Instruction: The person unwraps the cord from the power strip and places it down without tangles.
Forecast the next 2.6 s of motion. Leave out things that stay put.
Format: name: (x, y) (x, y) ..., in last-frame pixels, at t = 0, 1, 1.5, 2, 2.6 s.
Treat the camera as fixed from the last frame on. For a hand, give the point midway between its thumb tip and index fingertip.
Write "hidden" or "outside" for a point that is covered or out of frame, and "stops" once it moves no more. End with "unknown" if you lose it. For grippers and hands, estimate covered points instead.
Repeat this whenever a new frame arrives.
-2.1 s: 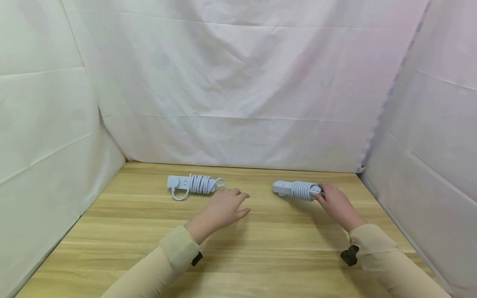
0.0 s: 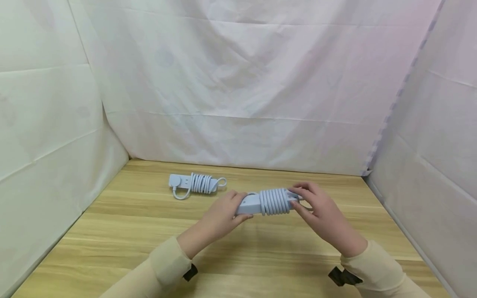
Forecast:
white power strip with cord: (268, 202) (265, 209) (266, 212) (265, 213) (267, 205)
left hand: (251, 207) (252, 212) (247, 222) (242, 218) (247, 209)
right hand: (290, 198) (266, 212) (266, 216) (264, 216) (265, 207)

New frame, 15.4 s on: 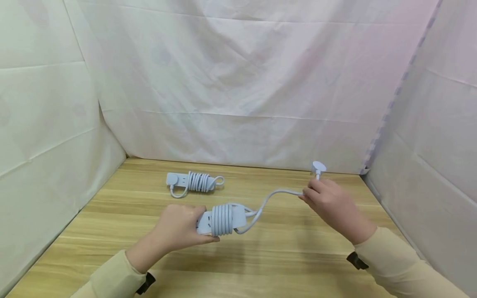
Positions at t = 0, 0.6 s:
white power strip with cord: (215, 221) (212, 209)
left hand: (208, 233) (209, 224)
right hand: (305, 197) (294, 204)

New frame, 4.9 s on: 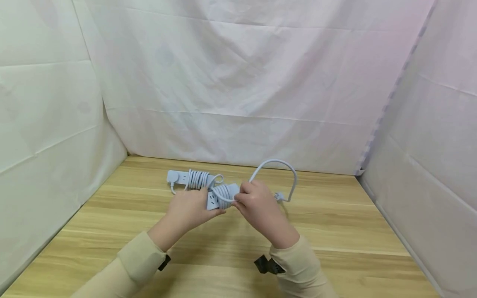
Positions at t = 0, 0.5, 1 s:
white power strip with cord: (219, 197) (216, 216) (215, 215)
left hand: (214, 210) (213, 221) (214, 225)
right hand: (234, 203) (242, 203) (248, 204)

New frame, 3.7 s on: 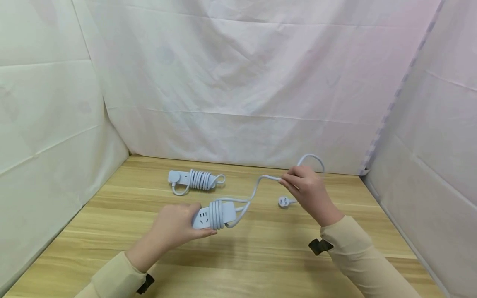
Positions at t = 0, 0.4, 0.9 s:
white power strip with cord: (209, 217) (211, 212) (217, 207)
left hand: (205, 229) (208, 225) (216, 219)

